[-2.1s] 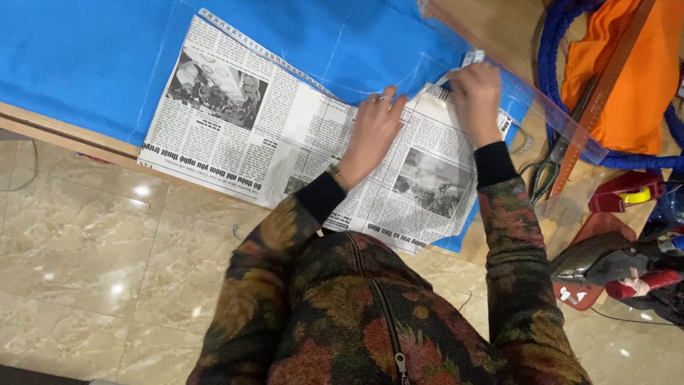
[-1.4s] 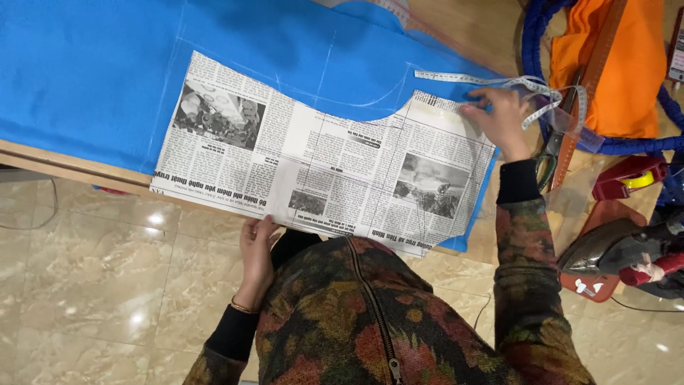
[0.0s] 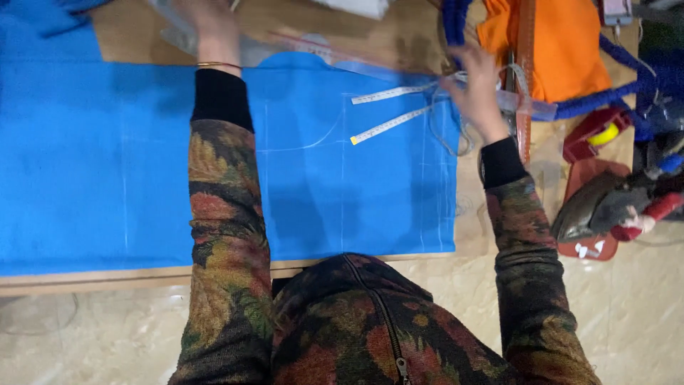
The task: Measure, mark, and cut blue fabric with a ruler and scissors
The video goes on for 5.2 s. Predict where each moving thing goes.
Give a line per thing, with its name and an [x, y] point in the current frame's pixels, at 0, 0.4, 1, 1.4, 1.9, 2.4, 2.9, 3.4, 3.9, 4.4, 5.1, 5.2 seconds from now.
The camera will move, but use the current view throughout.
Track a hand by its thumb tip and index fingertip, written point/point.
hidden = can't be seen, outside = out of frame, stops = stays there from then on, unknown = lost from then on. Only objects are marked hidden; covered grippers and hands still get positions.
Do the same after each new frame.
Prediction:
white measuring tape: [444, 94] [457, 78] [527, 86] [571, 91] [567, 74] stops
long clear ruler with red stripe: [411, 77] [411, 77] [411, 77] [411, 77] [417, 35] [413, 21] [310, 84] [321, 96] stops
right hand: [444, 74]/[454, 44] [434, 96]/[417, 73] unknown

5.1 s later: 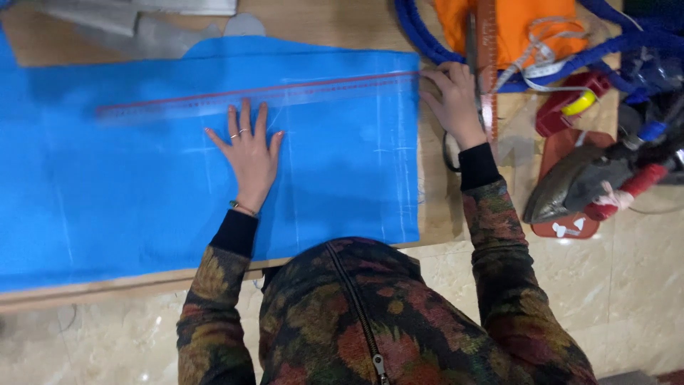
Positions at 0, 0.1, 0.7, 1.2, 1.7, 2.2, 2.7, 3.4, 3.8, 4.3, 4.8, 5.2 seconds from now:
long clear ruler with red stripe: [273, 96] [269, 96] [271, 97] [292, 67] [292, 67] [292, 67] [292, 67] [259, 86] [258, 83] stops
black marking pen: hidden hidden [657, 58] [517, 144] [578, 206] [590, 213] [555, 175] [303, 56] [291, 52] [288, 54] [283, 53] [324, 41]
left hand: [284, 129]/[266, 104] [285, 129]/[268, 104] [290, 131]/[273, 106] [337, 141]/[328, 118] [373, 163]/[376, 144] [373, 164]/[375, 147] [357, 163]/[359, 145] [333, 109]/[306, 82] [338, 112]/[305, 79] [341, 111]/[312, 76] [344, 116]/[312, 79] [354, 108]/[322, 77]
right hand: [425, 89]/[426, 69] [464, 76]/[469, 65] [648, 55]/[640, 56] [525, 147]/[517, 145] [579, 202]/[575, 205] [590, 192]/[591, 200] [553, 173]/[543, 152] [295, 56]/[295, 61] [281, 53]/[288, 58] [280, 56]/[286, 60] [275, 53]/[282, 57] [315, 44]/[319, 49]

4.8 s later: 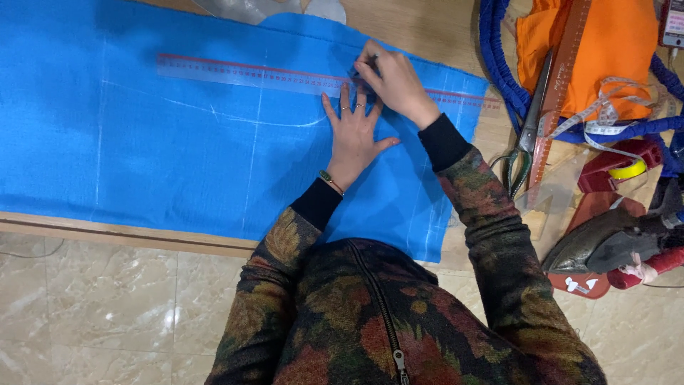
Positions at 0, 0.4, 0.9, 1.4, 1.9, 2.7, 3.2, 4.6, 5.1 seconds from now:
long clear ruler with red stripe: [329, 84] [330, 84] [333, 83] [332, 87] [331, 88] [332, 88] [332, 87] [336, 81] [344, 65]
black marking pen: [366, 66] [413, 65] [438, 71] [363, 60] [456, 76] [480, 85] [439, 78] [541, 158] [520, 220]
left hand: [401, 140]/[381, 95] [412, 134]/[390, 95] [434, 142]/[419, 98] [433, 144]/[422, 101] [436, 144]/[422, 100] [448, 146]/[439, 101] [447, 147]/[437, 106] [398, 99]/[393, 73] [404, 78]/[400, 64]
right hand: [358, 64]/[362, 69] [402, 66]/[404, 72] [428, 69]/[431, 75] [359, 65]/[373, 71] [441, 75]/[443, 84] [466, 83]/[470, 89] [432, 81]/[437, 81] [536, 149]/[517, 150] [520, 213]/[504, 207]

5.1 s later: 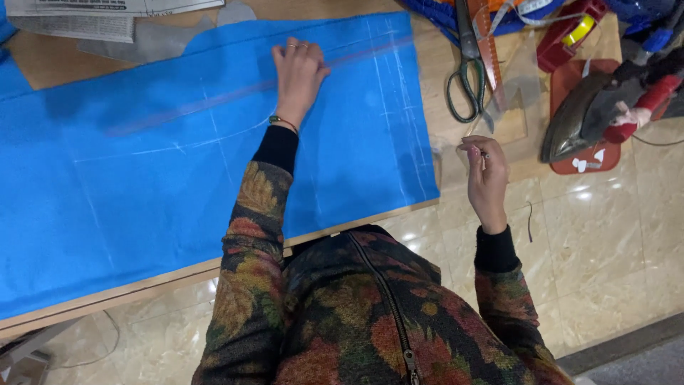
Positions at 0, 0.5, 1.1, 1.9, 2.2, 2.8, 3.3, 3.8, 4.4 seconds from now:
long clear ruler with red stripe: [267, 86] [357, 144] [408, 116] [412, 114] [413, 114] [418, 126] [417, 148] [409, 142] [405, 139]
black marking pen: [481, 153] [482, 201] [454, 231] [455, 226] [454, 226] [455, 226] [473, 174] [411, 38] [407, 58]
left hand: [331, 71]/[319, 61] [408, 166]/[421, 169] [409, 93]/[393, 59] [410, 92]/[398, 55] [413, 92]/[400, 53] [416, 90]/[400, 57] [410, 100]/[395, 46] [400, 107]/[385, 48] [397, 107]/[383, 47]
right hand: [477, 146]/[463, 147] [438, 194]/[445, 181] [446, 223]/[438, 224] [446, 218]/[440, 219] [446, 219]/[440, 219] [449, 219]/[443, 216] [497, 166]/[474, 162] [419, 39]/[410, 30] [407, 51]/[406, 56]

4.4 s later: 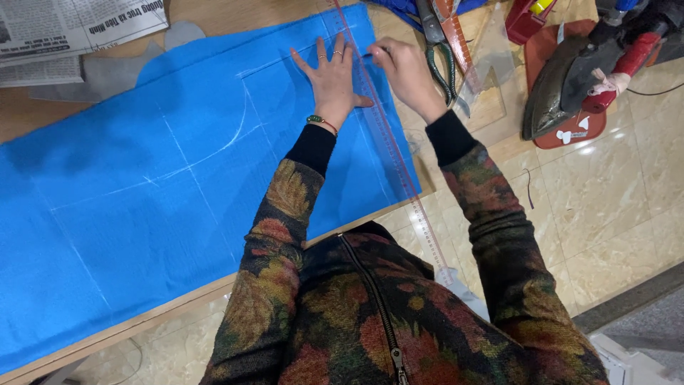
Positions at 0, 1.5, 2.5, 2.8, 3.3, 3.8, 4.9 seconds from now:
black marking pen: [373, 53] [372, 44] [387, 96] [424, 146] [427, 142] [417, 130] [416, 132]
left hand: [374, 102]/[350, 42] [374, 100]/[352, 56] [376, 98]/[354, 53] [373, 112]/[377, 112] [393, 178]/[395, 150] [390, 188]/[398, 150] [388, 189]/[398, 151]
right hand: [372, 47]/[372, 52] [373, 37]/[369, 42] [391, 101]/[384, 95] [426, 145]/[418, 141] [431, 133]/[424, 140] [414, 115]/[415, 128] [407, 128]/[409, 134]

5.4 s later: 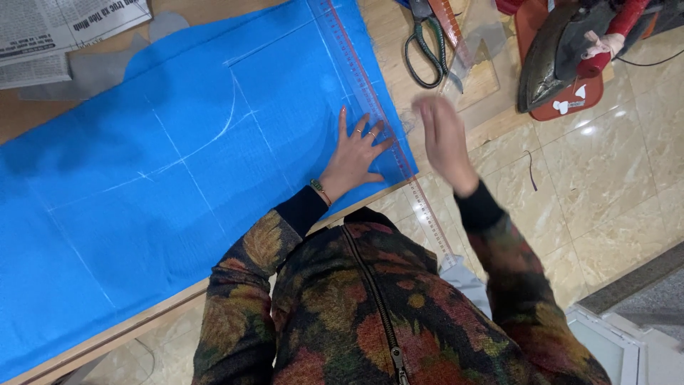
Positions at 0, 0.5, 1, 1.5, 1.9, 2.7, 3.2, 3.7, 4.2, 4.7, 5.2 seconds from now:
long clear ruler with red stripe: [387, 130] [376, 110] [380, 157] [431, 191] [431, 190] [436, 199] [441, 233] [439, 231] [443, 233] [444, 235] [414, 171]
black marking pen: [420, 159] [430, 193] [429, 219] [449, 230] [450, 227] [460, 217] [427, 122] [418, 119] [413, 119] hidden hidden
left hand: [384, 179]/[391, 142] [389, 147]/[383, 122] [381, 157]/[386, 157] [409, 171]/[412, 143] [408, 171]/[408, 144] [410, 174]/[409, 145] [411, 182]/[400, 148] [408, 188]/[399, 150] [409, 190]/[400, 148] [411, 189]/[405, 145] [412, 187]/[398, 169]
right hand: [421, 107]/[410, 107] [422, 189]/[419, 185] [421, 216]/[414, 216] [437, 219]/[431, 221] [438, 217]/[433, 218] [450, 210]/[446, 206] [425, 116]/[423, 119] [415, 112]/[416, 118] [406, 114]/[408, 120] [459, 195]/[450, 194] [431, 219]/[422, 219]

